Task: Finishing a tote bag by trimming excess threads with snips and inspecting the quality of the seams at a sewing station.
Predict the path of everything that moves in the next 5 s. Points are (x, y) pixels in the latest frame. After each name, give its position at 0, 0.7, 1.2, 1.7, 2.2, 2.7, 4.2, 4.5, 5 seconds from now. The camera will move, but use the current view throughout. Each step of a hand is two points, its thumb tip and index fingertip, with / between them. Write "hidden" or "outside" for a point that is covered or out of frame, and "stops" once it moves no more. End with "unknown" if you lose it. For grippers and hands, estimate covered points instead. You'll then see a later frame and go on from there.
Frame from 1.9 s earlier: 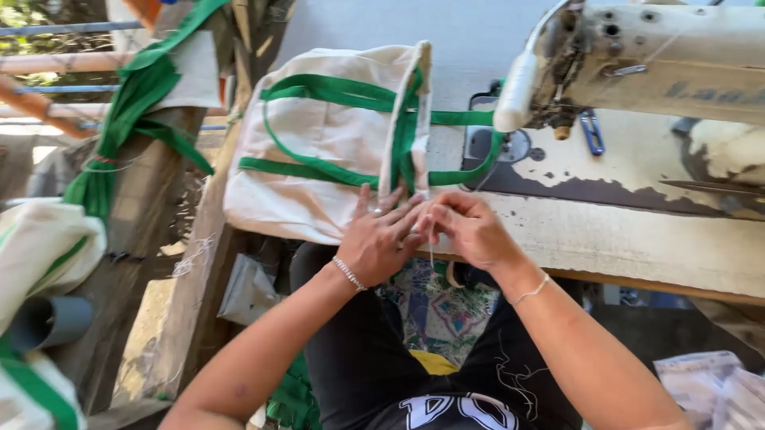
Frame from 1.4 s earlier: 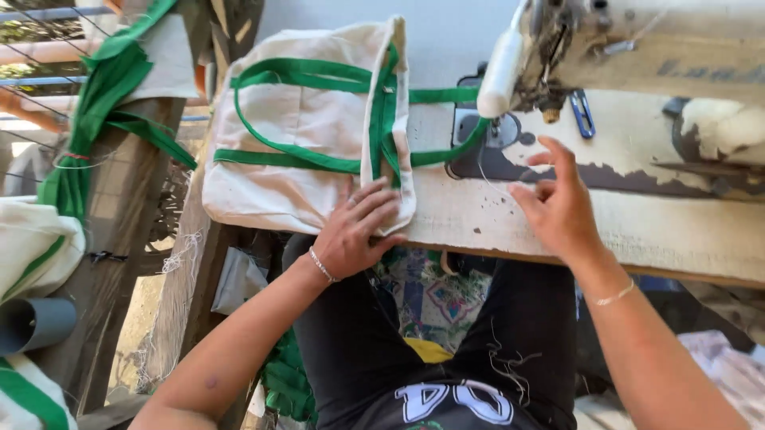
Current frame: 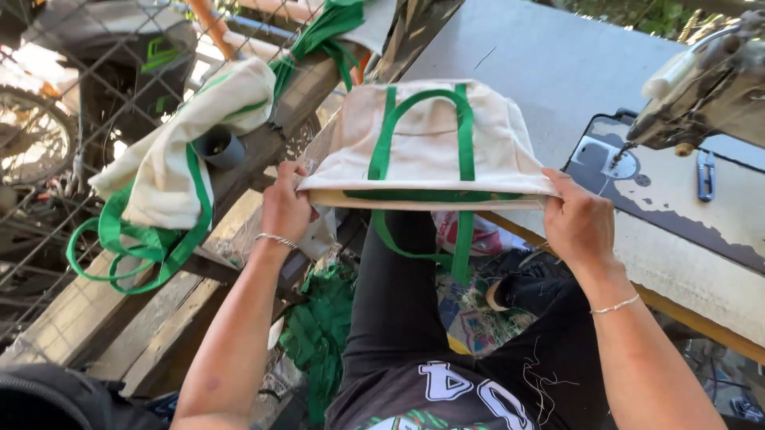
white tote bag with green straps: (424, 149) (433, 195) (444, 198) (466, 174) (475, 171) (468, 159) (476, 150) (478, 147) (475, 160)
thread snips: (705, 174) (705, 174) (705, 174) (705, 174) (705, 174) (701, 172) (487, 253) (487, 245) (484, 238)
left hand: (301, 190)/(307, 178) (324, 66)/(296, 95) (442, 146)/(446, 126) (478, 123)/(478, 105) (486, 112)/(491, 91) (474, 237)/(479, 217) (463, 230)/(464, 235) (466, 233)/(462, 235) (448, 234)/(452, 226)
right hand: (554, 191)/(542, 173) (556, 150)/(660, 92) (460, 180)/(462, 176) (478, 233)/(462, 213) (576, 280)/(567, 283) (690, 181)/(700, 192) (478, 259)/(489, 258) (487, 250)/(487, 254) (470, 240)/(475, 233)

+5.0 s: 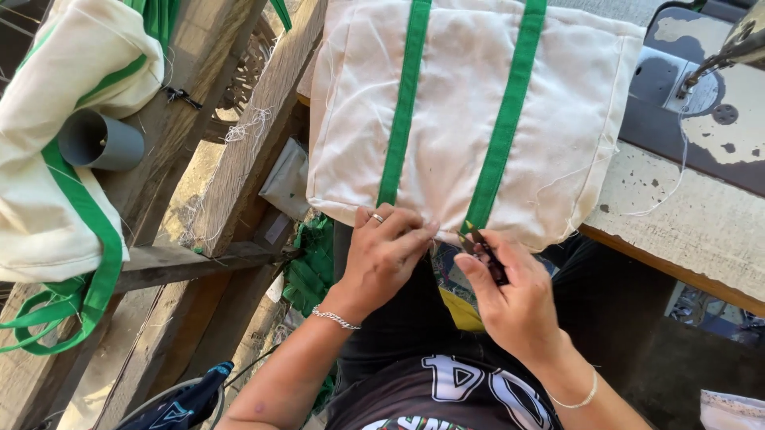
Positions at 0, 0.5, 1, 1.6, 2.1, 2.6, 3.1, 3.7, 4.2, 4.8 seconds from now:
white tote bag with green straps: (466, 122) (466, 128) (467, 131) (462, 130) (468, 130) (447, 131) (451, 132) (468, 151) (456, 161) (443, 171)
thread snips: (483, 252) (445, 243) (426, 241) (459, 243) (421, 259) (367, 232) (350, 234) (346, 243) (376, 158) (332, 161)
left hand: (433, 235)/(438, 226) (406, 224)/(400, 232) (415, 245)/(407, 242) (440, 309)/(409, 314) (341, 217)/(335, 203) (319, 224)/(326, 229) (331, 237)/(332, 242) (345, 133)/(335, 132) (218, 145)/(244, 163) (232, 138)/(256, 145)
right hand: (463, 261)/(469, 240) (441, 252)/(458, 237) (430, 252)/(442, 243) (449, 247)/(465, 236) (423, 265)/(434, 246) (370, 239)/(387, 227) (363, 242)/(379, 234) (353, 250)/(368, 225) (374, 165)/(394, 147) (343, 169)/(360, 160)

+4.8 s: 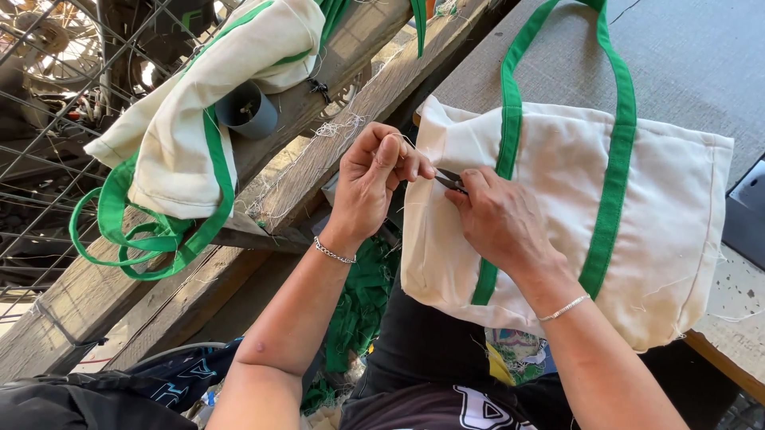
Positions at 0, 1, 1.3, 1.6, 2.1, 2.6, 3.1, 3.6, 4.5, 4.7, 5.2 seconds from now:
white tote bag with green straps: (564, 221) (565, 219) (563, 219) (564, 219) (561, 216) (557, 215) (604, 215) (652, 244) (576, 223) (592, 229) (628, 232)
thread snips: (453, 182) (457, 170) (460, 170) (461, 165) (441, 209) (439, 206) (761, 398) (671, 372) (709, 371) (684, 349) outside
left hand: (389, 139)/(402, 151) (425, 155)/(427, 156) (415, 155)/(410, 162) (377, 146)/(378, 158) (414, 196)/(414, 196) (409, 194)/(411, 195) (521, 262)/(530, 250) outside (669, 308)/(662, 305) (689, 320)/(683, 321) outside/(640, 393)
right hand: (450, 190)/(466, 187) (445, 180)/(462, 173) (447, 181)/(465, 170) (454, 174)/(464, 174) (429, 217)/(444, 205) (438, 218)/(449, 215) (717, 366)/(724, 379) (641, 347)/(661, 344) (690, 373)/(708, 363) (664, 351)/(685, 341) (734, 338)/(764, 340)

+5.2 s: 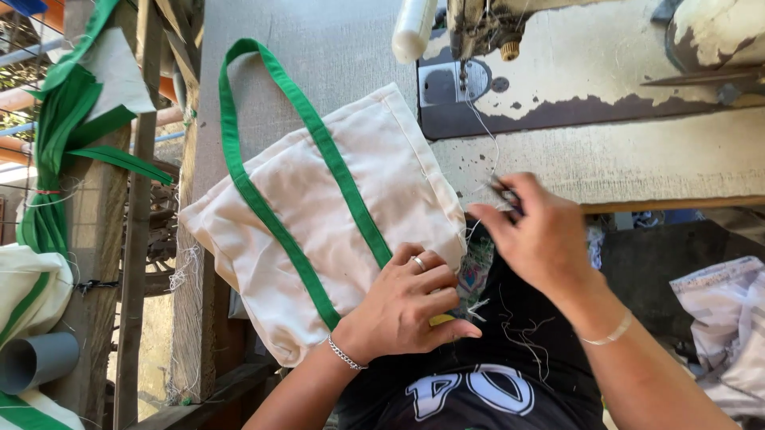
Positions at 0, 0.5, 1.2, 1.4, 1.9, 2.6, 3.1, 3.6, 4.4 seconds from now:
white tote bag with green straps: (325, 221) (343, 222) (340, 238) (338, 240) (339, 233) (338, 245) (339, 233) (358, 232) (351, 264)
thread snips: (507, 197) (543, 170) (485, 234) (464, 208) (488, 210) (469, 206) (502, 181) (491, 174) (477, 165)
left hand: (484, 332)/(439, 311) (422, 222)/(407, 187) (430, 201)/(424, 204) (431, 202)/(422, 207) (455, 203)/(427, 171) (427, 197)/(426, 210) (468, 297)/(448, 301) (417, 147)/(411, 141) (450, 193)/(435, 170)
right hand: (471, 213)/(498, 192) (514, 160)/(518, 196) (464, 246)/(472, 220) (455, 220)/(469, 204) (460, 214)/(483, 199) (449, 213)/(467, 198) (465, 189)/(487, 185) (445, 138)/(438, 135) (459, 168)/(467, 165)

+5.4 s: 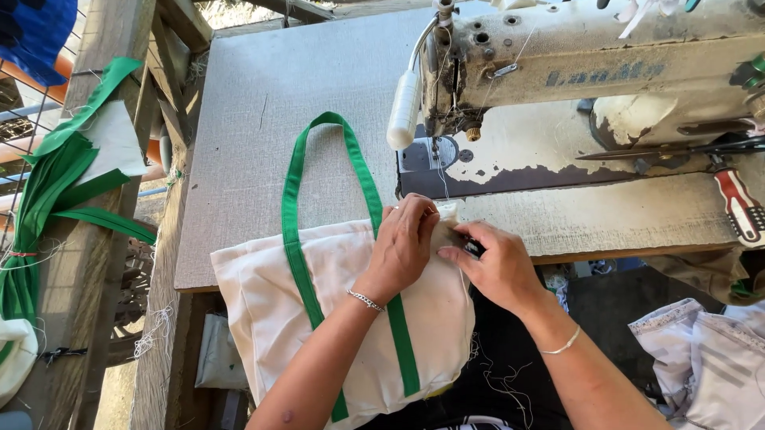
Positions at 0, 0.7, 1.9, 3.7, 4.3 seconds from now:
thread snips: (470, 245) (484, 220) (460, 251) hidden (451, 221)
left hand: (436, 216)/(433, 217) (414, 202)/(422, 205) (443, 217)/(444, 222) unknown
right hand: (438, 248)/(453, 232) (464, 226)/(477, 223) (450, 260)/(457, 240) (448, 257)/(446, 249) (452, 232)/(456, 218)

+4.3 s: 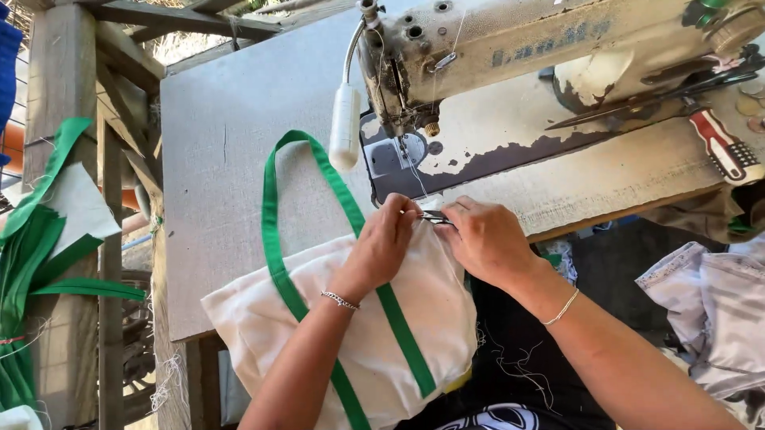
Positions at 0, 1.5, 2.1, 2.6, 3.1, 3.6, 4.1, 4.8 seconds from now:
white tote bag with green straps: (353, 328) (204, 230) (217, 234) (246, 194) (280, 235) (292, 234) (300, 220) (300, 221)
thread snips: (436, 219) (502, 199) (492, 194) hidden hidden hidden hidden hidden
left hand: (411, 214)/(414, 216) (107, 187)/(88, 150) (166, 343)/(180, 328) (271, 260)/(237, 233) (249, 235)/(252, 215) (344, 278)/(331, 251) (183, 348)/(199, 366) (299, 294)/(279, 277)
right hand: (440, 230)/(441, 215) (493, 206)/(503, 198) (480, 202)/(495, 192) (347, 272)/(320, 263) (375, 299)/(342, 283) (405, 276)/(370, 251) (409, 283)/(376, 252) (380, 304)/(337, 282)

